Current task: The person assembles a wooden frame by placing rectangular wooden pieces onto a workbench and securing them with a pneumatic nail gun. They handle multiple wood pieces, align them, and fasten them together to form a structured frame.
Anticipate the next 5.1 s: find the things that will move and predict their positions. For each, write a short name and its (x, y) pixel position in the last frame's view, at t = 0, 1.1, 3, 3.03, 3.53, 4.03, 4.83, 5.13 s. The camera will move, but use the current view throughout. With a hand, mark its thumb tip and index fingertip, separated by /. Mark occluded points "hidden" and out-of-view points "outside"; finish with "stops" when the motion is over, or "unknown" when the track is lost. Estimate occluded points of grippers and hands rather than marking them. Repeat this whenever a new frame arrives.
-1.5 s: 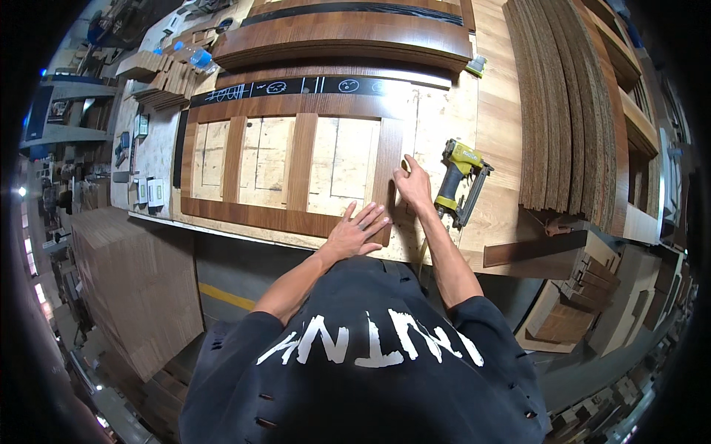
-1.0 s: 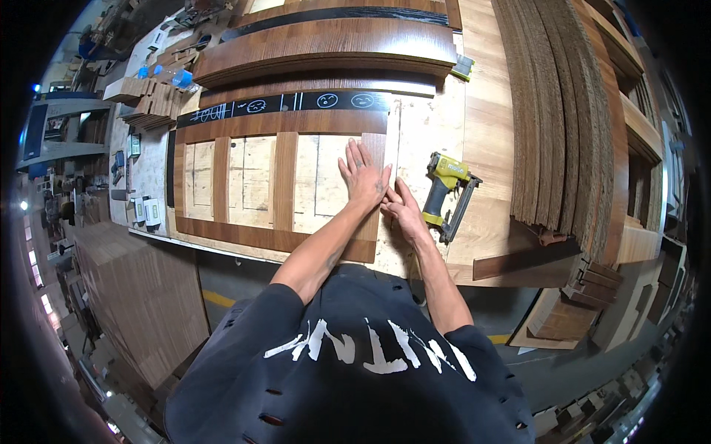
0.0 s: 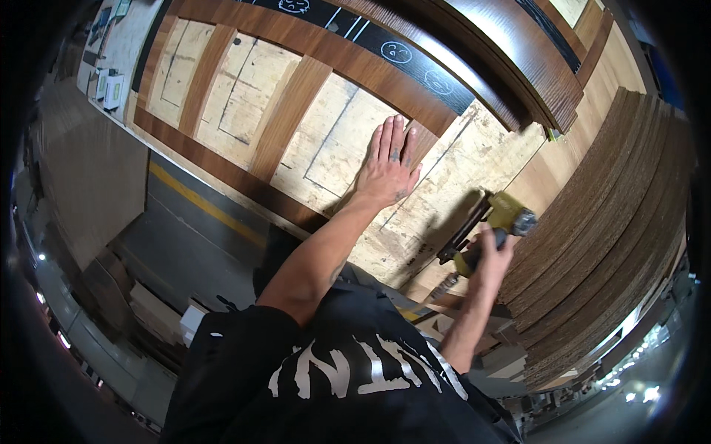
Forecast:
yellow pneumatic nail gun: (497, 222) (469, 167) (458, 149) (458, 151) (459, 169) (449, 174) (374, 102) (375, 102)
left hand: (419, 167)/(411, 127) (409, 168)/(416, 132) (410, 166)/(411, 127) (411, 165)/(411, 127) (386, 154)/(381, 113) (330, 122)/(306, 79) (319, 129)/(314, 84) (317, 125)/(315, 85)
right hand: (481, 224)/(498, 221) (451, 179)/(458, 176) (447, 168)/(452, 162) (446, 169)/(453, 161) (442, 182)/(451, 183) (425, 187)/(436, 187) (352, 117)/(366, 110) (351, 114)/(368, 111)

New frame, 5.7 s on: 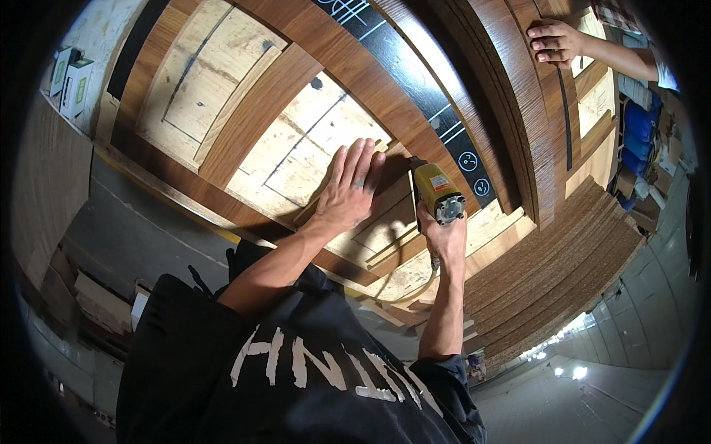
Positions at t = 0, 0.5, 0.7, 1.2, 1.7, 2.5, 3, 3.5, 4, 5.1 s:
yellow pneumatic nail gun: (438, 194) (438, 191) (439, 189) (429, 178) (411, 198) (409, 186) (363, 102) (363, 103) (369, 102) (356, 86)
left hand: (368, 189)/(378, 153) (368, 189)/(378, 152) (369, 188)/(379, 152) (372, 184)/(379, 152) (379, 180)/(383, 143) (297, 114)/(275, 66) (278, 118)/(279, 78) (280, 120)/(280, 82) (284, 123)/(282, 81) (287, 118)/(284, 80)
right hand: (421, 205)/(429, 197) (421, 205)/(429, 198) (421, 204)/(429, 195) (413, 195)/(422, 188) (396, 214)/(407, 210) (379, 190)/(396, 180) (338, 117)/(359, 113) (336, 117)/(358, 112) (339, 112)/(362, 107) (329, 101)/(351, 92)

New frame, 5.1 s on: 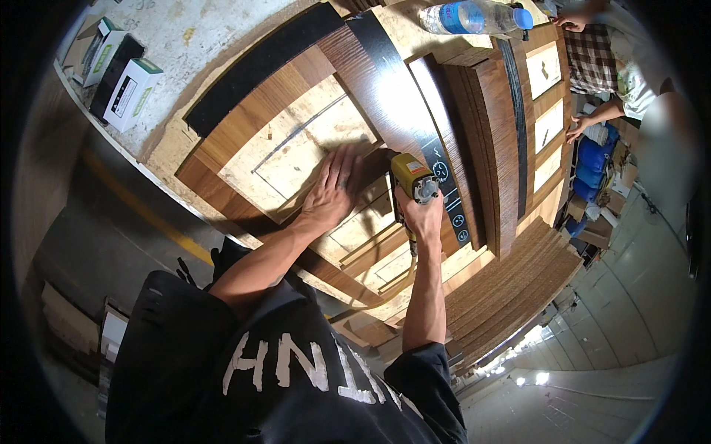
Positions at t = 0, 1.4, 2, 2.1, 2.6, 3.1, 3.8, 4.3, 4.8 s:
yellow pneumatic nail gun: (413, 179) (372, 94) (378, 105) (377, 101) (370, 83) (356, 211) (341, 266) (352, 244) (343, 265)
left hand: (351, 186)/(356, 158) (294, 117)/(274, 57) (301, 111)/(275, 58) (301, 110)/(275, 57) (297, 114)/(276, 62) (298, 103)/(275, 50) (240, 168)/(215, 141) (215, 207)/(187, 183) (220, 180)/(184, 149)
right hand: (398, 188)/(405, 179) (347, 106)/(367, 101) (354, 120)/(374, 112) (354, 117)/(372, 107) (347, 98)/(367, 91) (337, 223)/(349, 215) (336, 280)/(341, 267) (338, 256)/(344, 241) (338, 281)/(345, 266)

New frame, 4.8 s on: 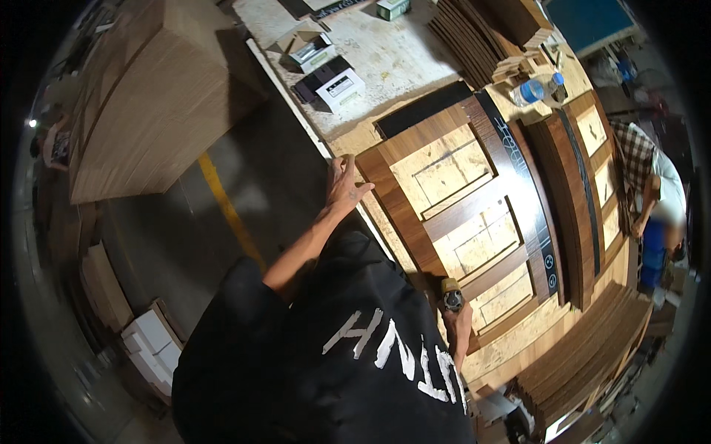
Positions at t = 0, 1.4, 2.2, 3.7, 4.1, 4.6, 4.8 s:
yellow pneumatic nail gun: (451, 295) (420, 207) (401, 185) (401, 193) (398, 188) (397, 194) (396, 185)
left hand: (373, 188)/(352, 155) (379, 174)/(377, 154) (377, 174)/(378, 152) (378, 202)/(377, 151) stops
right hand: (445, 310)/(452, 299) (405, 215)/(420, 215) (383, 195)/(398, 188) (389, 204)/(401, 195) (388, 198)/(402, 188) (388, 205)/(401, 191) (382, 196)/(396, 187)

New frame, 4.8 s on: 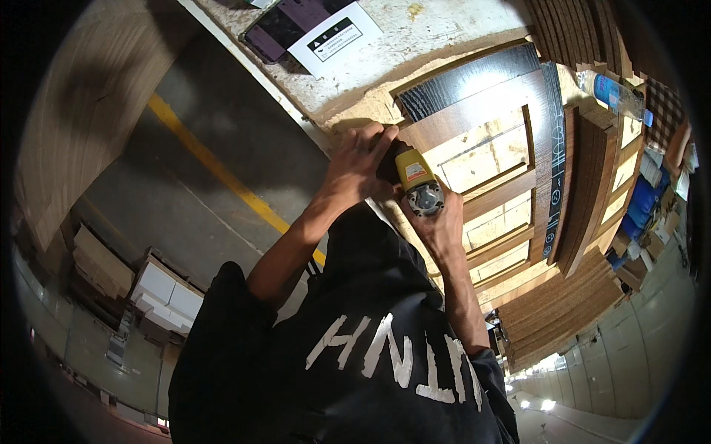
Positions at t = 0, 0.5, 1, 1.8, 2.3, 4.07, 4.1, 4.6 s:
yellow pneumatic nail gun: (419, 183) (432, 200) (445, 266) (447, 246) (446, 257) (456, 288) (456, 290) (461, 284)
left hand: (387, 184)/(394, 130) (389, 180)/(392, 128) (413, 229)/(445, 212) (404, 212)/(442, 217) (402, 212)/(440, 217) (422, 254)/(456, 236) (425, 258)/(460, 241) (434, 266)/(463, 258)
right hand: (402, 202)/(418, 181) (417, 222)/(431, 200) (437, 281)/(453, 262) (445, 264)/(452, 246) (438, 268)/(450, 248) (448, 298)/(455, 287) (448, 299)/(455, 289) (459, 297)/(464, 283)

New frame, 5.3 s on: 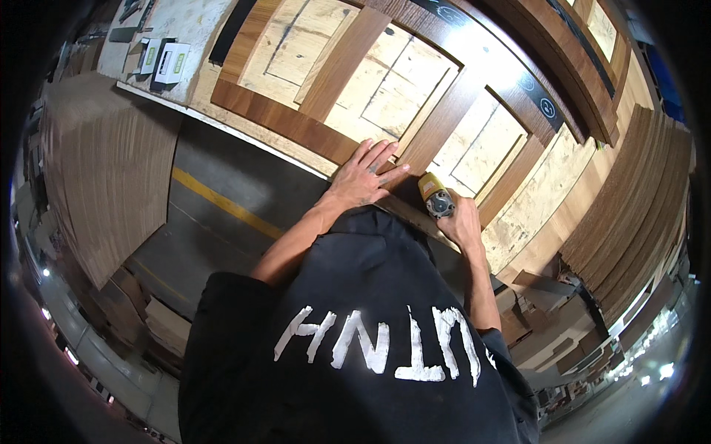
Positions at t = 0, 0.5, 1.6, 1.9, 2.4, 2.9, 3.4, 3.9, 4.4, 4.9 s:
yellow pneumatic nail gun: (434, 195) (426, 206) (422, 196) (434, 208) (484, 253) (490, 241) (483, 241) (486, 241) stops
left hand: (387, 193)/(411, 167) (384, 194)/(411, 169) (381, 175)/(398, 154) (392, 192)/(403, 154) (436, 230)/(459, 205) (452, 232)/(467, 202) (451, 234)/(463, 205) (452, 233)/(463, 205) (453, 234)/(465, 206) (453, 233)/(474, 213)
right hand: (438, 212)/(443, 193) (431, 226)/(434, 199) (415, 212)/(427, 190) (432, 223)/(440, 203) (480, 264)/(487, 254) (489, 252)/(492, 241) (490, 257)/(490, 238) (492, 257)/(492, 238) stops

